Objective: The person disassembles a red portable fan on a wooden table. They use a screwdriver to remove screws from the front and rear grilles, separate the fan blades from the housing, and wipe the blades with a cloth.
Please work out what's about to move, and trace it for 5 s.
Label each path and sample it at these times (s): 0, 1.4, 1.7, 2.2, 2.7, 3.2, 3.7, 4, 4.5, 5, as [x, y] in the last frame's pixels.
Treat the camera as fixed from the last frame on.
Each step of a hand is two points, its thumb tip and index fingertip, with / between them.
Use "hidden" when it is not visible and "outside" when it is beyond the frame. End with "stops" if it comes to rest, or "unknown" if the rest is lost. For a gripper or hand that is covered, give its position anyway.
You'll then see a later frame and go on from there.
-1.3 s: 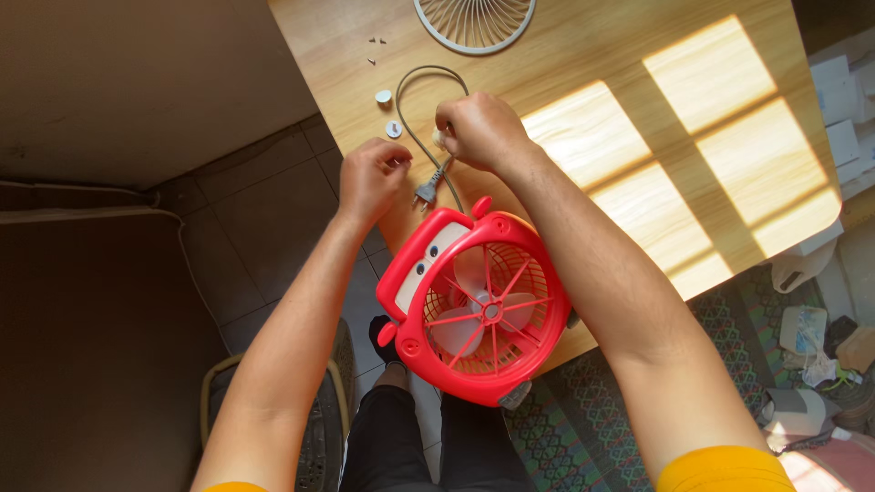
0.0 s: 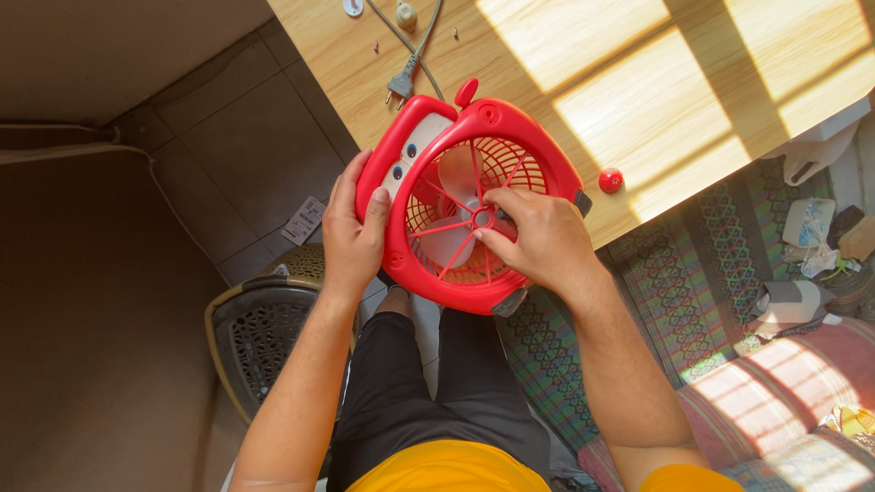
red car-shaped portable fan: [472, 212] [460, 208] [463, 208] [463, 208] [452, 199] [451, 188] [453, 172] [487, 168] [512, 172] [517, 168]
small dark-handled screwdriver: hidden hidden hidden hidden [598, 216] [588, 233] [590, 257] [551, 308] [596, 309] [609, 297]
left hand: [385, 185]/[368, 151] [337, 181]/[361, 157] [346, 182]/[363, 159] [350, 183]/[365, 161] [331, 171]/[353, 144] [337, 169]/[346, 136] [339, 238]/[348, 215] [472, 279]/[457, 260] [516, 276]/[506, 256] [526, 267]/[512, 249]
right hand: [477, 234]/[486, 200] [437, 246]/[426, 238] [434, 243]/[425, 234] [438, 249]/[429, 235] [571, 205]/[577, 189] [554, 223]/[585, 181] [552, 246]/[576, 222] [516, 302]/[552, 266] [561, 293]/[587, 268] [572, 281]/[598, 254]

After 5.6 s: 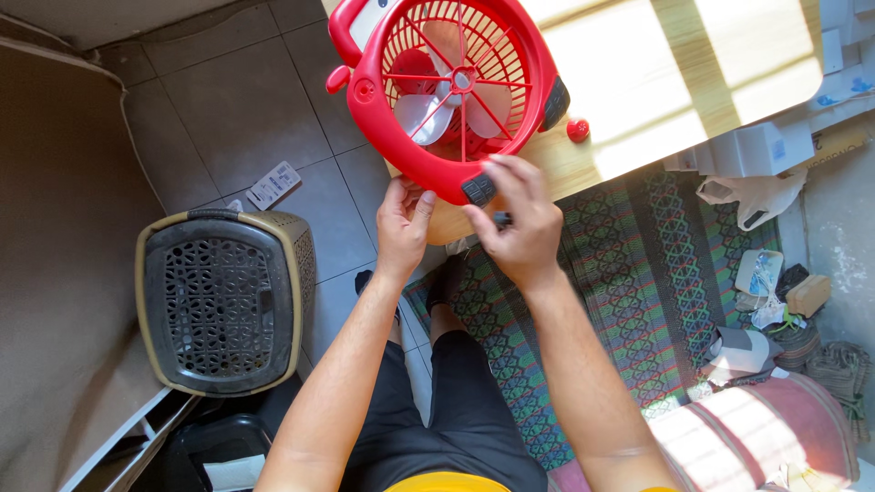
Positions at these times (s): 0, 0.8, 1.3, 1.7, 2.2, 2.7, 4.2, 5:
small dark-handled screwdriver: [500, 219] [471, 219] [468, 214] [480, 218] [482, 223] [519, 245] [462, 219] [453, 215]
left hand: [432, 189]/[427, 174] [432, 196]/[429, 180] [395, 170]/[404, 160] [402, 179]/[400, 164] [401, 178]/[381, 148] [403, 172]/[382, 137] [402, 177]/[382, 145] [403, 176]/[384, 149]
right hand: [462, 205]/[485, 160] [447, 203]/[448, 169] [450, 206]/[444, 169] [460, 210]/[453, 181] [459, 205]/[460, 187] [556, 235]/[530, 224] [470, 226]/[452, 225] [460, 210]/[443, 215]

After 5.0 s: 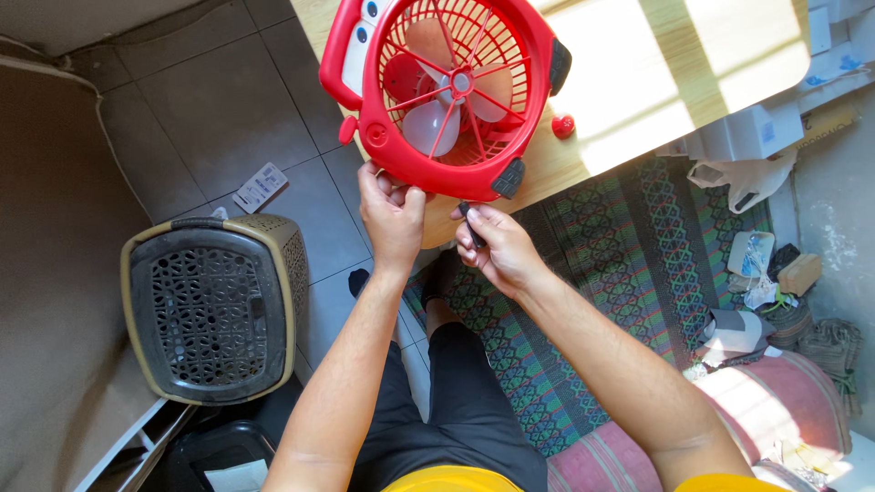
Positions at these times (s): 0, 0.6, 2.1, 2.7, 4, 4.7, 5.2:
red car-shaped portable fan: [448, 82] [454, 84] [449, 74] [451, 62] [437, 88] [422, 81] [404, 80]
small dark-handled screwdriver: [468, 216] [462, 210] [512, 204] [514, 191] [548, 178] [539, 213] [508, 158]
left hand: [416, 182]/[393, 157] [416, 184]/[394, 158] [470, 205]/[471, 144] [473, 197]/[467, 137] [528, 175]/[514, 95] [516, 149]/[500, 67] [498, 145]/[482, 75]
right hand: [474, 211]/[458, 217] [469, 213]/[452, 209] [479, 202]/[516, 162] [486, 191]/[515, 154] [532, 157]/[545, 136] [522, 194]/[515, 184] [487, 140]/[478, 119]

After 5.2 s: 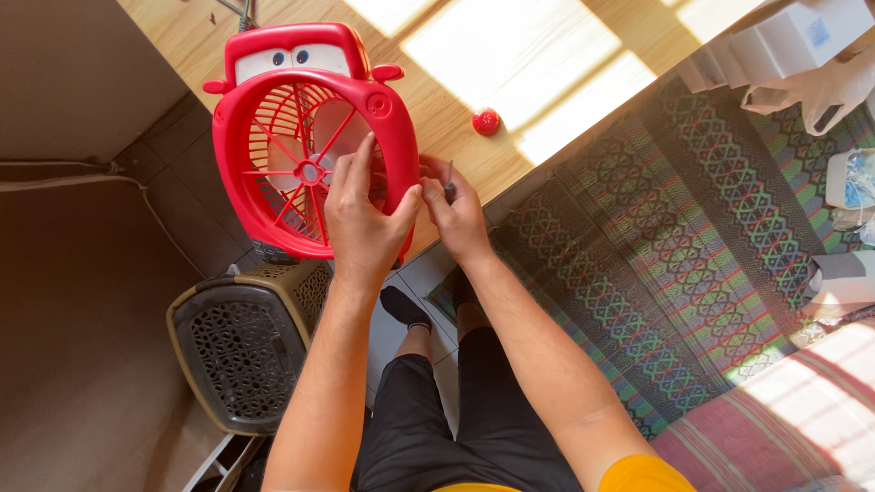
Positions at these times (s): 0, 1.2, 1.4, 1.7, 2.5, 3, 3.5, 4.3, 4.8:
red car-shaped portable fan: [314, 150] [327, 148] [324, 144] [323, 138] [316, 124] [352, 135] [365, 138] [400, 115] [380, 140]
small dark-handled screwdriver: [450, 189] [468, 185] [464, 183] [462, 181] [463, 172] [477, 198] [483, 198] [528, 122] [494, 128]
left hand: [415, 187]/[375, 129] [429, 195]/[393, 173] [423, 191]/[383, 167] [420, 189]/[380, 161] [394, 172]/[375, 146] [444, 171]/[424, 144] [405, 197]/[396, 168] [305, 135]/[286, 103] [335, 230]/[255, 185]
right hand: [421, 178]/[414, 158] [429, 165]/[435, 142] [426, 162]/[431, 138] [425, 158]/[431, 138] [429, 156]/[436, 121] [460, 186]/[447, 162] [448, 188]/[464, 155] [490, 122]/[501, 93] [454, 142]/[466, 107]

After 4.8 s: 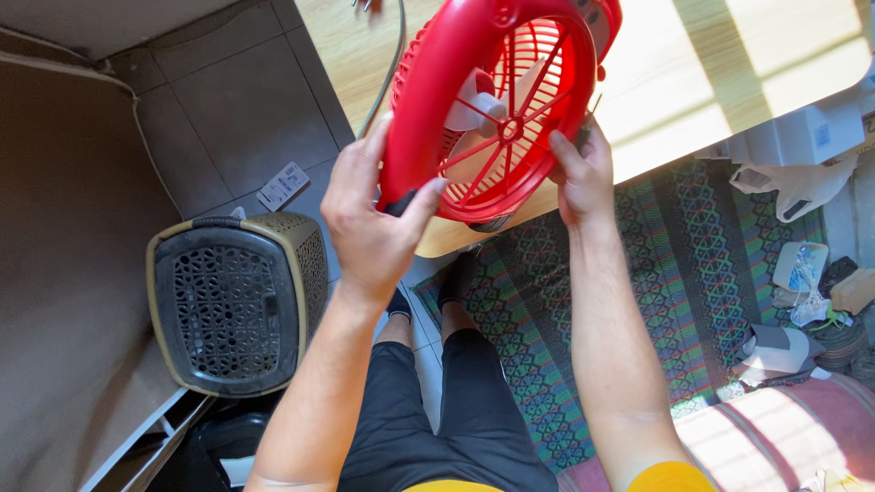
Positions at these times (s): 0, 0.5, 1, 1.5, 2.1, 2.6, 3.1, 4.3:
red car-shaped portable fan: [495, 107] [546, 128] [552, 139] [611, 168] [592, 167] [566, 157] [560, 147] [559, 149]
small dark-handled screwdriver: [585, 128] [618, 158] [655, 191] [698, 229] [698, 200] [685, 171] [665, 157] [662, 157]
left hand: [442, 181]/[390, 113] [548, 235]/[534, 199] [566, 240]/[565, 213] [610, 273]/[631, 256] [575, 288]/[599, 279] [424, 187]/[423, 162] [430, 190]/[430, 170] [440, 104]/[439, 100]
right hand: [550, 131]/[557, 102] [541, 124]/[534, 106] [556, 133]/[537, 118] [666, 240]/[673, 190] [699, 203]/[648, 171] [685, 166]/[644, 144] [653, 155]/[637, 139] [645, 152]/[628, 135]

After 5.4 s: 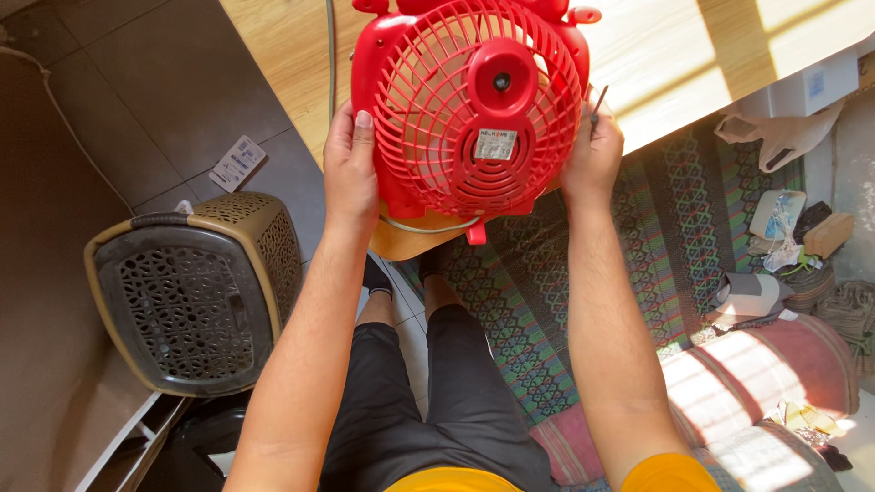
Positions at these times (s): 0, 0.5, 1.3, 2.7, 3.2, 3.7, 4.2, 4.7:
red car-shaped portable fan: [472, 107] [457, 99] [442, 99] [409, 99] [427, 106] [440, 112] [437, 118] [428, 113]
small dark-handled screwdriver: [595, 116] [585, 103] [567, 169] [546, 135] [588, 135] [584, 142] [557, 222] [359, 224]
left hand: [362, 109]/[374, 90] [352, 107]/[370, 89] [336, 106]/[347, 82] [310, 120]/[333, 96] [299, 134]/[330, 99] [282, 179]/[329, 114] [289, 193]/[330, 130] [287, 199]/[326, 135]
right hand: [583, 99]/[560, 92] [565, 86]/[566, 65] [566, 178]/[560, 150] [547, 147]/[546, 120] [601, 136]/[598, 133] [607, 143]/[603, 149] [571, 251]/[576, 216] [365, 237]/[365, 215]

